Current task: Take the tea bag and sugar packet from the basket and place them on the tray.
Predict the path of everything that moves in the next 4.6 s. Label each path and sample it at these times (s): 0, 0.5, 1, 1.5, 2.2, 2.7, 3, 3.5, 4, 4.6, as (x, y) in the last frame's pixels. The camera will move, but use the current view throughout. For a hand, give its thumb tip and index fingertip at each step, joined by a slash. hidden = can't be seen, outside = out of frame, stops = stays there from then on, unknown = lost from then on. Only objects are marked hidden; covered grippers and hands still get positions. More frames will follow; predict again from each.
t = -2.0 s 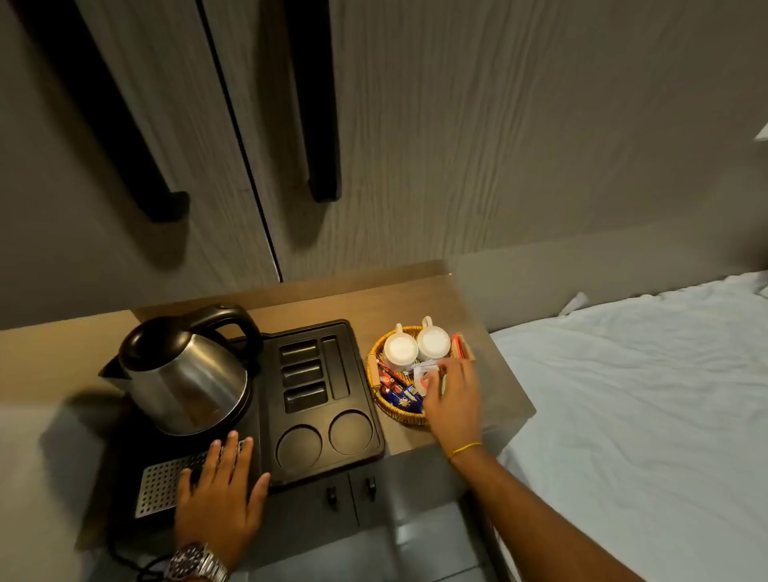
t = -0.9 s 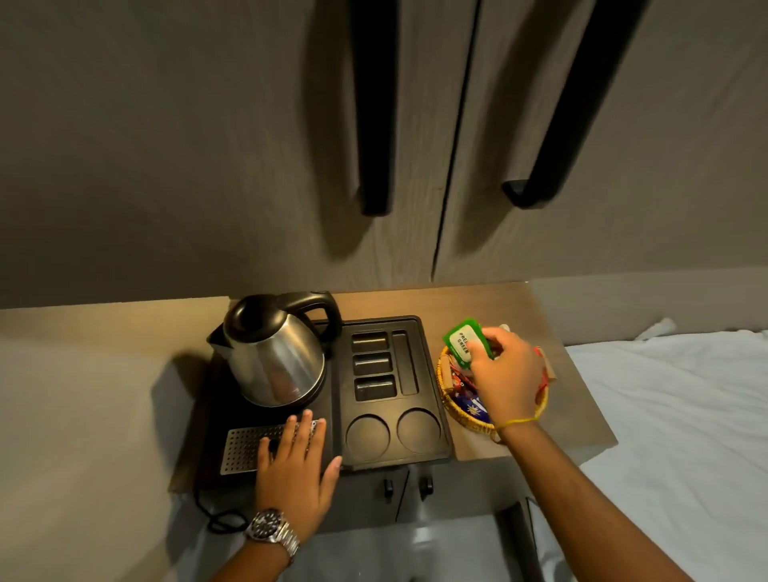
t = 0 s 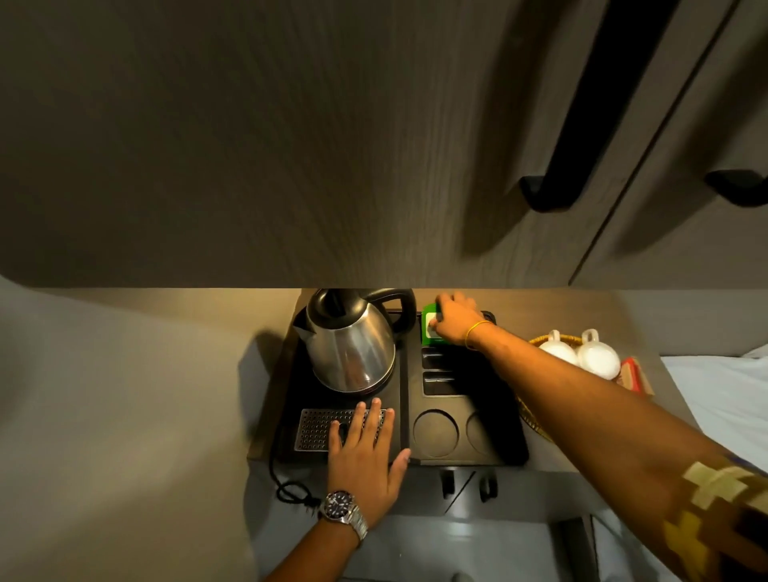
red Classic Assam tea bag: (629, 374) (628, 374) (628, 374) (603, 363) (436, 349) (432, 349) (440, 346) stops
white sugar packet: (579, 398) (579, 398) (579, 398) (579, 398) (579, 398) (579, 398) (579, 398) (575, 398) (575, 393) (440, 380)
right hand: (433, 322)/(439, 304) (619, 370)/(624, 371) (612, 380)/(630, 379) (607, 362)/(603, 365) (447, 344)/(443, 332) (443, 348)/(444, 336) (477, 350)/(479, 326) (585, 395)/(575, 383) (594, 389)/(593, 392) (441, 381)/(443, 363)

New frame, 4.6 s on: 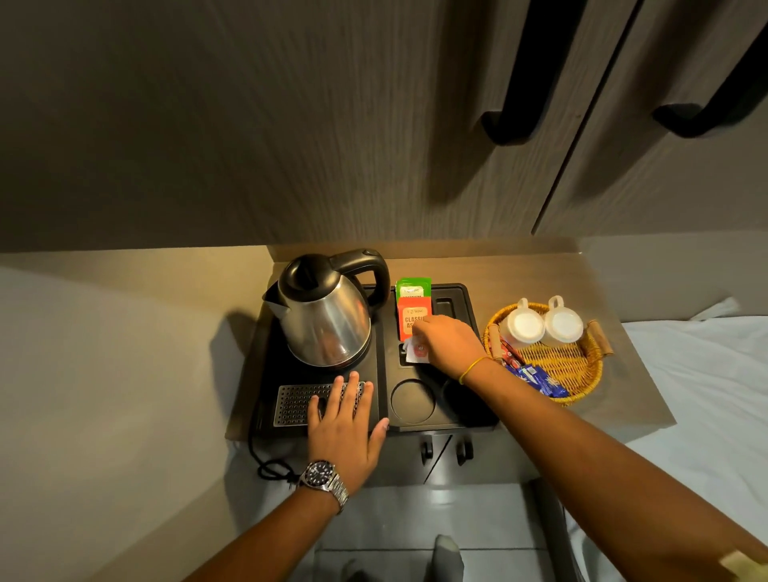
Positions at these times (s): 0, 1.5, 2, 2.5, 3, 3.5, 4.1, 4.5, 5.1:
blue sachet: hidden hidden hidden (522, 371) (479, 336) (463, 341) (445, 346) (448, 342) (456, 344)
right hand: (418, 351)/(419, 334) (519, 380)/(519, 374) (522, 387)/(523, 371) (538, 379)/(528, 364) (486, 345)/(483, 319) (454, 358)/(455, 336) (453, 361)/(454, 343) (449, 358)/(451, 339) (519, 355)/(523, 351)

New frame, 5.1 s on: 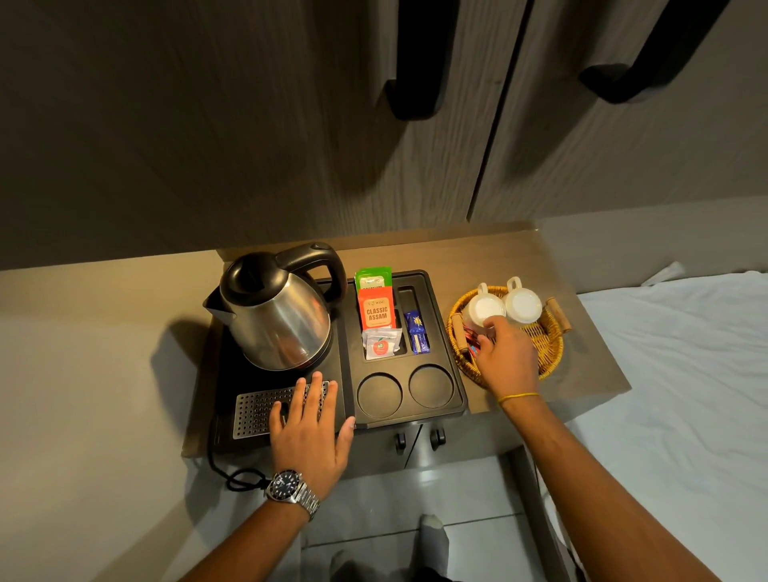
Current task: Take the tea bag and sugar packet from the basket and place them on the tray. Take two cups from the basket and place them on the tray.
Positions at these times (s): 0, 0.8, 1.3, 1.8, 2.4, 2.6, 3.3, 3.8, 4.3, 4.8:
red coffee sachet: (470, 336) (478, 338) (484, 307) (403, 292) (404, 301) (410, 308) stops
white cup: (485, 310) (485, 310) (485, 310) (485, 310) (485, 310) (485, 310) hidden hidden (366, 392) (372, 395)
right hand: (483, 338)/(486, 334) (483, 346)/(479, 334) (494, 320)/(481, 311) (408, 306)/(411, 300) (402, 325)/(408, 309) (434, 310)/(433, 292) (480, 335)/(467, 300) (395, 405)/(364, 366) (376, 424)/(346, 379) (389, 428)/(349, 387)

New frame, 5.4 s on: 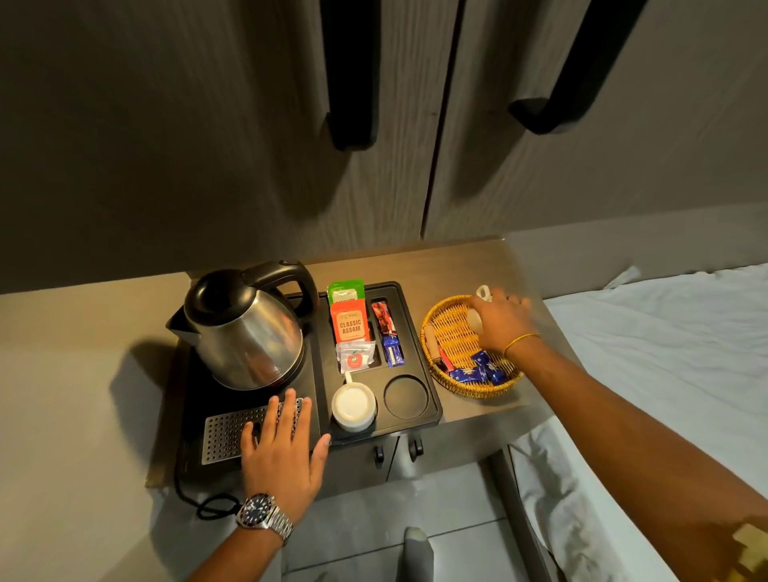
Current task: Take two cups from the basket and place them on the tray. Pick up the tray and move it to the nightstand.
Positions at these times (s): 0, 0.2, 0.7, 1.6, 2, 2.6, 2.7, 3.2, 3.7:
white cup: (482, 316) (482, 313) (456, 341) (404, 395) (404, 395) (404, 395) (408, 393) (418, 396) (448, 380)
steel electric kettle: (244, 331) (244, 331) (244, 331) (244, 331) (244, 331) (239, 330) (242, 327) (236, 335) (224, 321)
left hand: (323, 439)/(303, 408) (323, 438)/(303, 409) (323, 438)/(304, 409) (217, 429)/(194, 420) (213, 444)/(190, 467) (201, 449)/(209, 465) (204, 453)/(214, 458) (196, 480)/(198, 471) (197, 486)/(190, 468)
right hand: (477, 341)/(472, 305) (472, 333)/(471, 301) (401, 405)/(395, 366) (411, 395)/(437, 376) (404, 394)/(436, 384) (402, 390)/(411, 395) (403, 390)/(412, 391) (416, 392)/(412, 389) (453, 384)/(438, 367)

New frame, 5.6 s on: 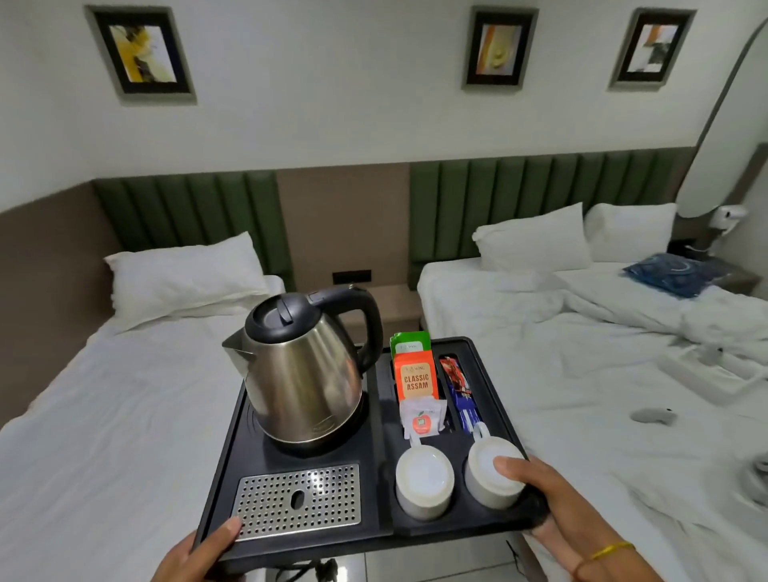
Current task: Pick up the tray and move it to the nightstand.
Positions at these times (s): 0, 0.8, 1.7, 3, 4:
green tea bag: (409, 343) (387, 231) (368, 261) (363, 284) (365, 285)
red Classic Assam tea bag: (415, 377) (390, 250) (369, 270) (365, 291) (366, 293)
white sugar packet: (422, 419) (394, 272) (371, 281) (367, 300) (368, 302)
blue sachet: (467, 412) (415, 269) (382, 279) (377, 298) (378, 300)
red coffee sachet: (455, 374) (409, 250) (379, 269) (374, 290) (375, 292)
white cup: (424, 479) (395, 304) (371, 296) (368, 312) (368, 313)
white cup: (496, 470) (427, 292) (388, 291) (382, 307) (383, 310)
black serving tray: (374, 442) (369, 277) (358, 284) (356, 302) (356, 302)
steel electric kettle: (300, 370) (336, 239) (341, 264) (340, 287) (340, 289)
left hand: (254, 504)/(258, 511) (308, 301)/(309, 306) (327, 296)/(325, 299) (328, 314)/(328, 315) (327, 308)/(322, 307)
right hand: (493, 476)/(474, 451) (421, 278)/(418, 284) (385, 285)/(386, 287) (379, 303)/(379, 305) (382, 308)/(388, 304)

